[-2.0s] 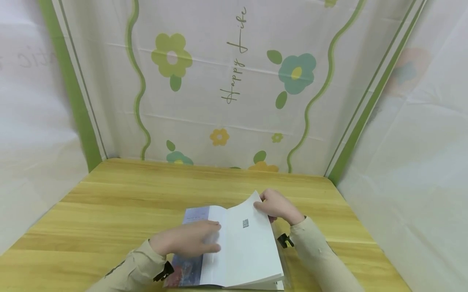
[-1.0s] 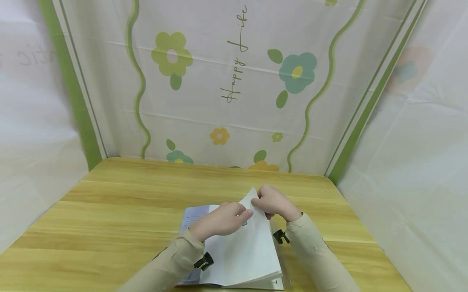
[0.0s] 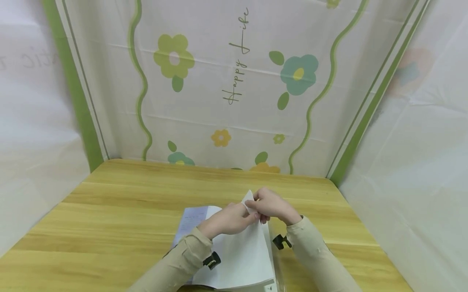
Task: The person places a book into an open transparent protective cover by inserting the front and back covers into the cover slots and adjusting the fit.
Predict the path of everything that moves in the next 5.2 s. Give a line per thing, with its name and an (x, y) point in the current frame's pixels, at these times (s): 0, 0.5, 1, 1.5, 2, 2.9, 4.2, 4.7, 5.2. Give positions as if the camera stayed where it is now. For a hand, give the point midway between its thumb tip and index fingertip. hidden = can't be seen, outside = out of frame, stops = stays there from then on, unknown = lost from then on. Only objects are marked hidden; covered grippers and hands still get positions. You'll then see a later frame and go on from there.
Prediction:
paperback book with blue cover: (233, 250) (232, 250) (232, 249) (230, 250) (229, 249) (220, 245) (223, 241) stops
left hand: (255, 223) (261, 220) (260, 224) (258, 223) (251, 217) (211, 202) (193, 205) (193, 201) (197, 199)
right hand: (250, 211) (249, 212) (248, 211) (245, 211) (240, 208) (241, 207) (243, 201) (239, 201) (236, 206)

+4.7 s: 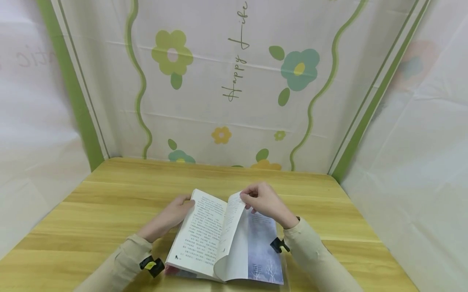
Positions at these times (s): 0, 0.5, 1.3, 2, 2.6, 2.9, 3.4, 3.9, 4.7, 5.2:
paperback book with blue cover: (223, 240) (224, 241) (225, 242) (225, 240) (220, 239) (220, 238) (219, 238) (217, 239) stops
left hand: (193, 200) (197, 197) (188, 224) (189, 224) (189, 221) (192, 217) (203, 224) (208, 225) (219, 233) (221, 239)
right hand: (240, 199) (236, 204) (236, 204) (255, 205) (247, 189) (246, 187) (246, 189) (244, 193) (238, 199) (236, 199)

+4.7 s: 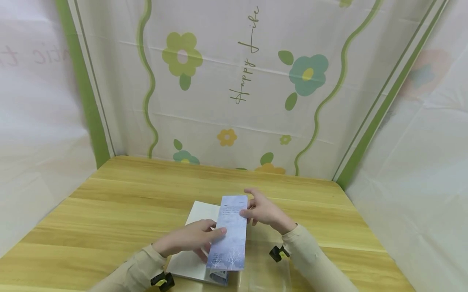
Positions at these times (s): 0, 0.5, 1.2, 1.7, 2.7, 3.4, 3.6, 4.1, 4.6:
transparent plastic book cover: (263, 256) (263, 256) (263, 256) (263, 256) (262, 246) stops
left hand: (224, 236) (226, 241) (227, 240) (223, 240) (222, 233) (233, 224) (234, 222) (233, 226) (233, 229)
right hand: (242, 202) (241, 201) (240, 205) (248, 204) (258, 238) stops

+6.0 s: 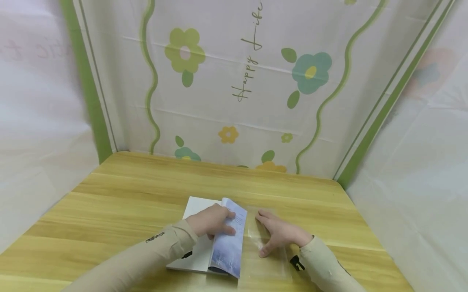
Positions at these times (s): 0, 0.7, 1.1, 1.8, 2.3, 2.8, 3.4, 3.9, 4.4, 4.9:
left hand: (234, 227) (235, 232) (242, 223) (242, 226) (241, 225) (240, 223) (240, 221) (244, 218) (232, 223) (231, 229)

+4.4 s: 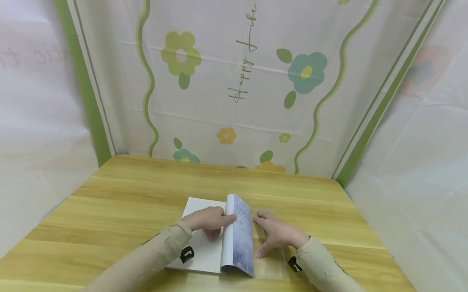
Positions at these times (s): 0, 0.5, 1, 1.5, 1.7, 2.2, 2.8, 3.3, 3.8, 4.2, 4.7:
left hand: (230, 224) (229, 230) (229, 230) (229, 230) (229, 230) (229, 231) (230, 232) (232, 232) (233, 233) (231, 234) (231, 236)

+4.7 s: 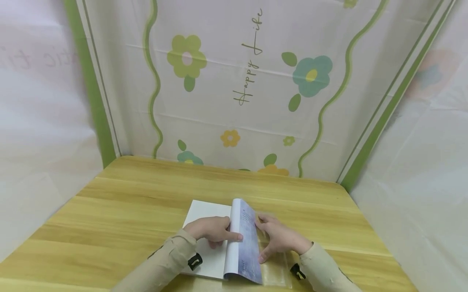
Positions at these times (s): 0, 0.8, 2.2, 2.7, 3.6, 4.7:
left hand: (235, 239) (236, 243) (234, 238) (236, 237) (236, 239) (237, 223)

